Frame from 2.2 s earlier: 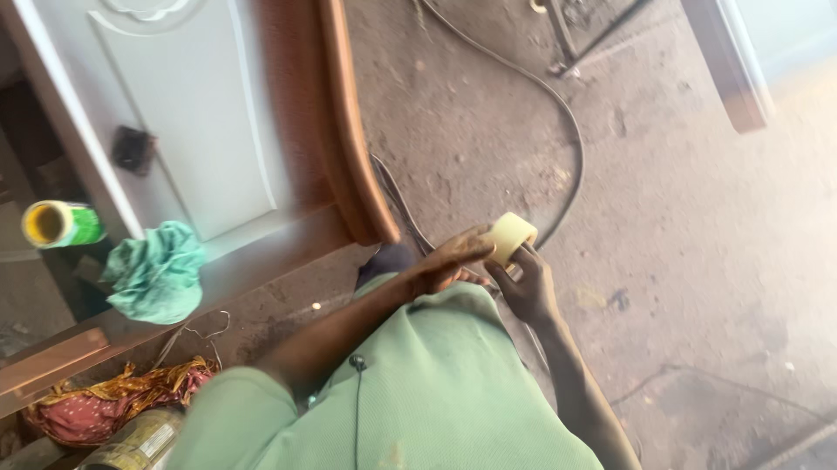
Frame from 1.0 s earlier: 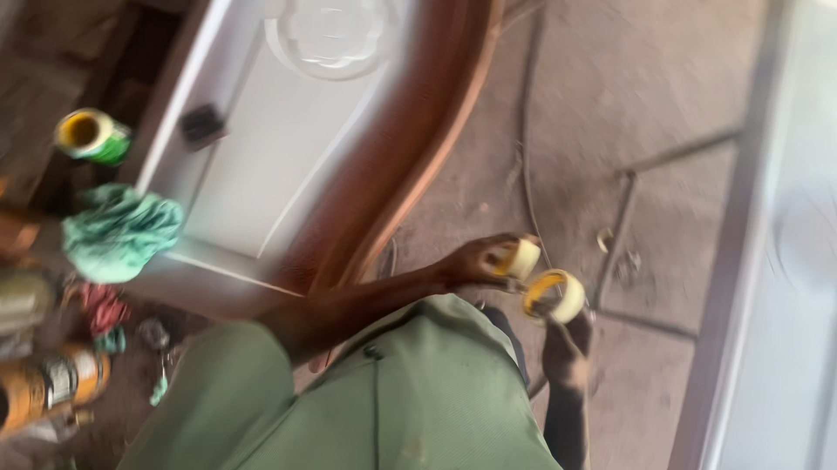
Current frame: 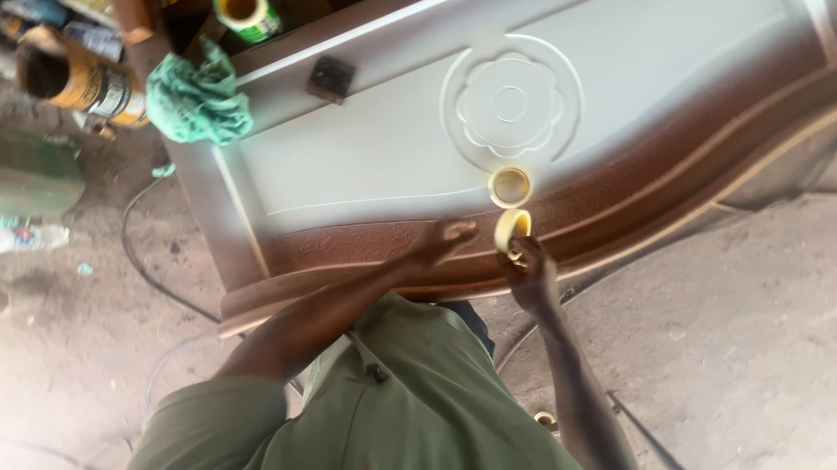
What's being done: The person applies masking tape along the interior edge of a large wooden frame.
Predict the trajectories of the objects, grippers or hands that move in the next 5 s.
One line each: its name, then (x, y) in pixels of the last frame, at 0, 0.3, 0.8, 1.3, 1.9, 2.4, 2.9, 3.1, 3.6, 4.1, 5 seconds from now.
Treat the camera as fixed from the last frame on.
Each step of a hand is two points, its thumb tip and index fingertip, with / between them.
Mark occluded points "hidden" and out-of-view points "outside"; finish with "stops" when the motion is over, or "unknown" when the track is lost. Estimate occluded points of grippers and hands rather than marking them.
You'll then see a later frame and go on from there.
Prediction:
cream masking tape roll: (513, 232) (418, 215) (302, 257) (256, 263) (230, 263) (217, 254) (321, 223) (311, 235) (276, 265) (248, 263) (244, 296)
left hand: (476, 243)/(470, 221) (409, 235)/(411, 221) (286, 274)/(300, 242) (254, 306)/(256, 291) (213, 268)/(257, 270) (147, 239)/(236, 223) (210, 356)/(275, 301) (254, 317)/(299, 303) (265, 301)/(266, 273) (253, 308)/(259, 282) (216, 349)/(241, 311)
right hand: (502, 250)/(503, 246) (415, 253)/(409, 247) (316, 260)/(322, 232) (277, 267)/(279, 244) (243, 265)/(249, 245) (240, 292)/(239, 261) (327, 233)/(345, 199) (327, 236)/(343, 203) (316, 243)/(317, 234) (247, 291)/(255, 270) (275, 269)/(259, 257)

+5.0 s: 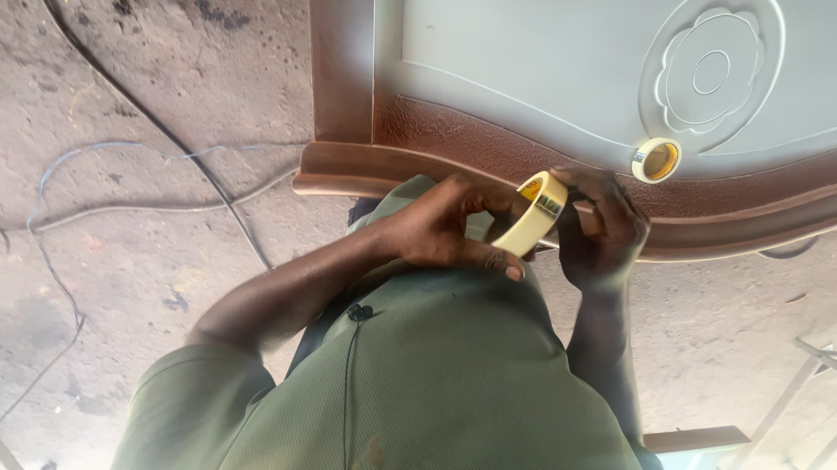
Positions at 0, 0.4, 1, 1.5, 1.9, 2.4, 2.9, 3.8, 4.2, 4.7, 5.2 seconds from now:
cream masking tape roll: (530, 217) (586, 222) (650, 250) (605, 202) (510, 171) (434, 131) (471, 130) (470, 119) (399, 99) (379, 69) (387, 72)
cream masking tape roll: (657, 159) (657, 159) (657, 159) (657, 159) (657, 159) (657, 159) (657, 159) (701, 191) (687, 187) stops
left hand: (514, 280)/(537, 239) (563, 286)/(589, 242) (633, 285)/(640, 250) (593, 259)/(620, 225) (498, 233)/(521, 195) (424, 186)/(438, 156) (475, 161)/(484, 132) (483, 143)/(466, 108) (422, 120)/(393, 88) (397, 87)/(383, 67) (409, 89)/(387, 63)
right hand: (558, 193)/(561, 174) (604, 209)/(613, 184) (639, 274)/(691, 248) (620, 247)/(642, 241) (526, 212)/(542, 211) (463, 165)/(471, 159) (473, 170)/(485, 171) (642, 150)/(689, 138) (430, 77)/(464, 11) (432, 62)/(435, 36) (401, 46)/(406, 49)

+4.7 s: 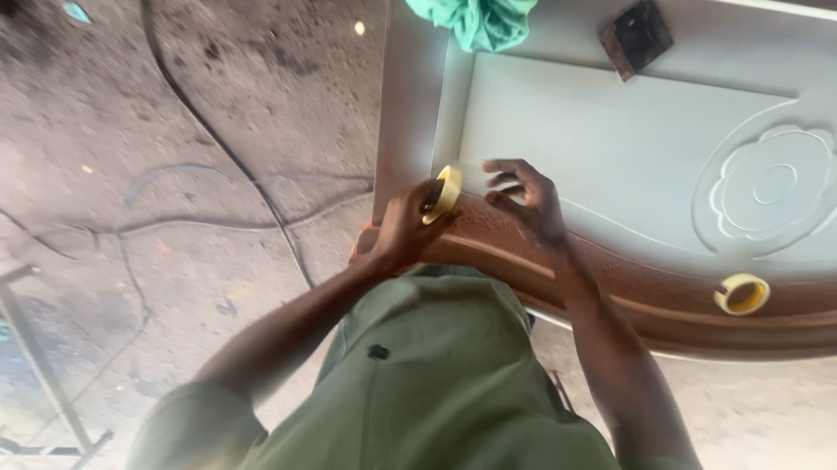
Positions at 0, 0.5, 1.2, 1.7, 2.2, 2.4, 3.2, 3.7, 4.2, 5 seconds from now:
cream masking tape roll: (442, 195) (448, 192) (450, 240) (446, 237) (450, 237) (452, 237) hidden hidden (456, 228) (451, 227)
left hand: (457, 214)/(446, 191) (467, 208)/(449, 181) (466, 260)/(457, 198) (456, 253)/(449, 194) (457, 255)/(451, 196) (460, 257)/(452, 197) (465, 247)/(450, 193) (458, 247)/(448, 196) (468, 244)/(455, 191) (471, 240)/(464, 199)
right hand: (491, 194)/(496, 167) (463, 174)/(468, 175) (490, 74)/(492, 68) (485, 67)/(487, 59) (486, 65)/(501, 56) (483, 60)/(507, 59) (474, 91)/(511, 49) (460, 153)/(494, 94) (461, 164)/(468, 116) (655, 78)/(665, 69)

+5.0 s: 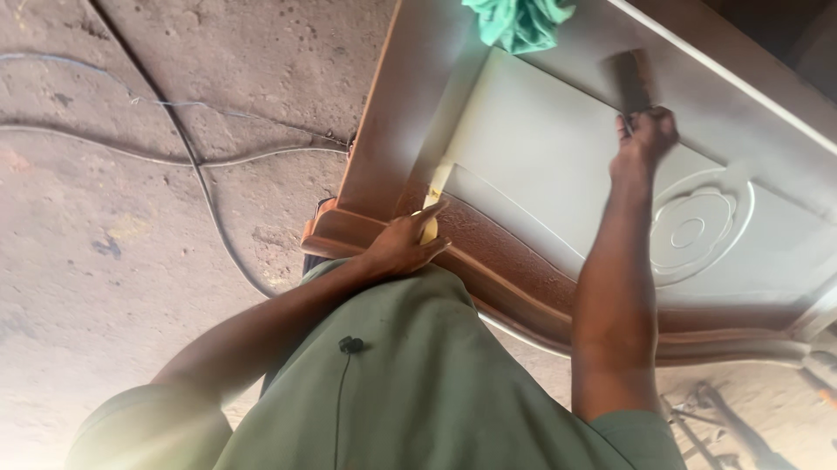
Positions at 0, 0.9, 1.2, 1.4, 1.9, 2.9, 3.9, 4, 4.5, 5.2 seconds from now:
cream masking tape roll: (428, 225) (428, 222) (430, 225) (431, 224) (433, 228) (341, 214) (530, 238) (545, 236) (527, 221) (626, 245)
dark square metal scraper: (629, 84) (610, 61) (506, 155) (468, 140) (467, 143) (487, 170) (506, 277) (510, 273) (527, 204) (513, 196)
left hand: (448, 243)/(446, 196) (441, 238)/(442, 200) (442, 234)/(445, 198) (443, 236)/(445, 199) (446, 237)/(445, 201) (350, 210)/(366, 161) (527, 252)/(541, 252) (532, 251)/(549, 256) (518, 236)/(531, 238) (598, 260)/(617, 269)
right hand: (638, 115)/(649, 108) (623, 66)/(645, 46) (513, 145)/(503, 124) (453, 151)/(465, 126) (450, 154)/(462, 131) (477, 167)/(500, 153) (527, 282)/(537, 275) (532, 280)/(544, 273) (552, 208)/(572, 208) (537, 198)/(560, 202)

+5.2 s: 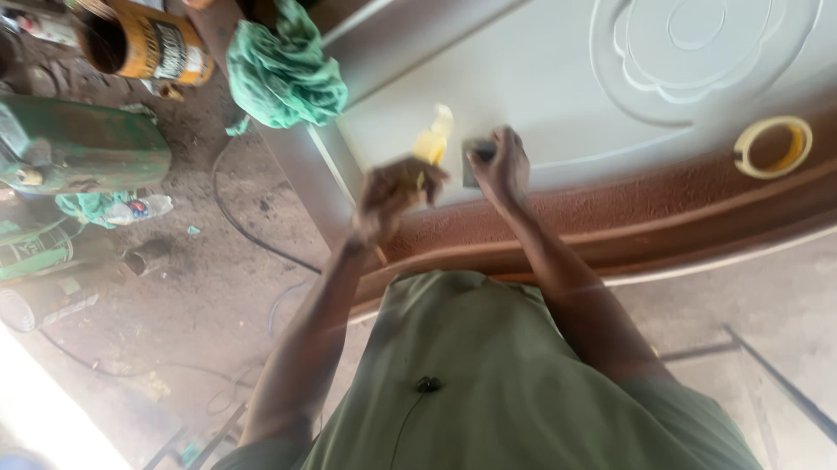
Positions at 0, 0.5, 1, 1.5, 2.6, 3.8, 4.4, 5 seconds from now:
cream masking tape roll: (424, 157) (402, 270) (378, 291) (370, 185) (373, 69) (372, 75) (367, 81) (366, 93)
dark square metal scraper: (481, 162) (478, 210) (472, 209) (484, 205) stops
left hand: (422, 186)/(436, 179) (401, 302)/(421, 301) (372, 323)/(392, 323) (386, 193)/(394, 164) (388, 72)/(400, 51) (384, 80)/(400, 58) (377, 98)/(402, 70) (378, 110)/(403, 79)
right hand: (469, 154)/(493, 137) (453, 241)/(461, 218) (435, 242)/(437, 245) (552, 75)/(555, 77) outside outside (565, 8)/outside (542, 9)/outside

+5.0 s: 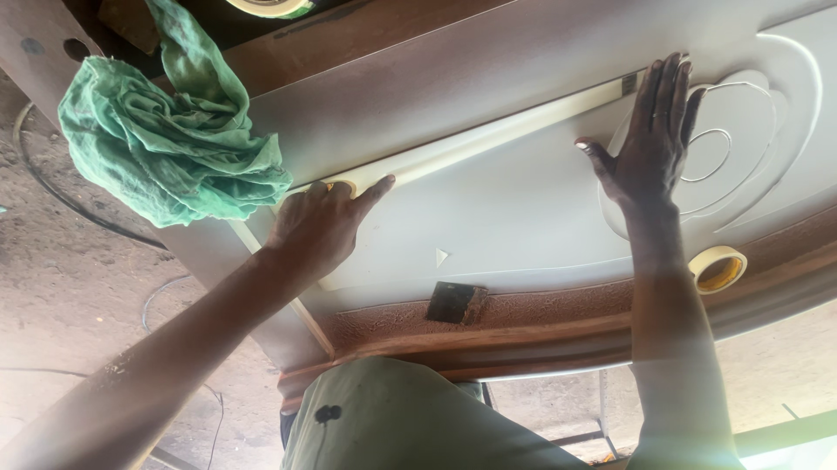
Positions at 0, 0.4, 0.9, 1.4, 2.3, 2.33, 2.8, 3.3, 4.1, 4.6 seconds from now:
cream masking tape roll: (332, 191) (334, 182) (209, 246) (195, 253) (199, 253) (199, 253) (201, 253) (209, 250) (226, 236) (237, 227)
dark square metal scraper: (456, 303) (456, 303) (456, 303) (456, 303) (456, 303) (456, 303) (456, 303) (456, 303) (400, 277) (308, 191)
crumpled green cloth: (170, 141) (170, 141) (170, 141) (170, 141) (170, 141) (170, 141) (180, 157) hidden hidden hidden
left hand: (349, 216)/(387, 177) (342, 204)/(379, 167) (244, 254)/(271, 229) (256, 240)/(274, 196) (267, 240)/(261, 214) (266, 239)/(261, 221) (270, 242)/(268, 241) (273, 238)/(270, 232) (252, 218)/(261, 219) (249, 235)/(259, 222)
right hand: (580, 141)/(660, 65) (533, 162)/(611, 85) (495, 176)/(566, 93) (397, 210)/(459, 131) (280, 270)/(281, 189) (280, 269)/(280, 190) (233, 207)/(252, 139) (327, 93)/(341, 88) (405, 282)/(397, 259) (280, 193)/(300, 171)

